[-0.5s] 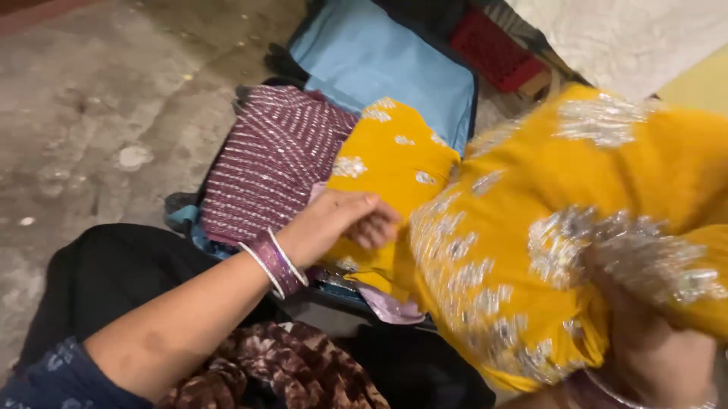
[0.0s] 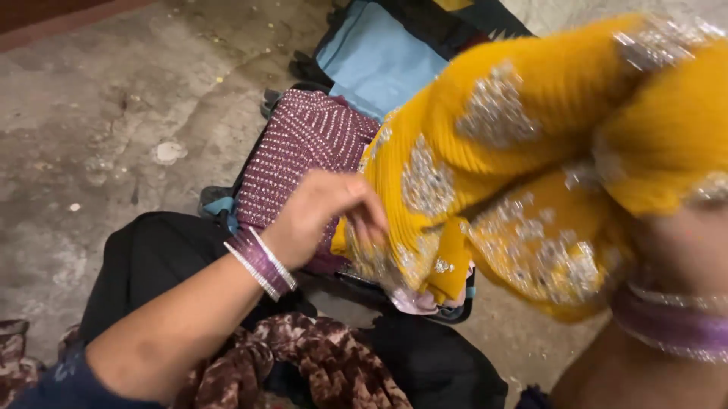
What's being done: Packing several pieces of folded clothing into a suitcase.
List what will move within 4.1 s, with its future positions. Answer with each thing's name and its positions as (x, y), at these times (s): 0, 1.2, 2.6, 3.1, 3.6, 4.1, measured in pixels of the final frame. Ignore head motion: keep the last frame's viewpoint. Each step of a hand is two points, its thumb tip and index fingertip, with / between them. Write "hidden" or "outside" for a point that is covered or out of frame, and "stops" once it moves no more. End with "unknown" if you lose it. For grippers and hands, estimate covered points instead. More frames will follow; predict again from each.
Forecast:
folded yellow garment with small silver motifs: (450, 259) (450, 259) (450, 259) (453, 197) (436, 209) (440, 219)
left hand: (355, 177)/(377, 215) (224, 135)/(250, 140) (342, 168)/(343, 138) (382, 161)/(345, 115) (378, 156)/(344, 118) (371, 155)/(341, 117)

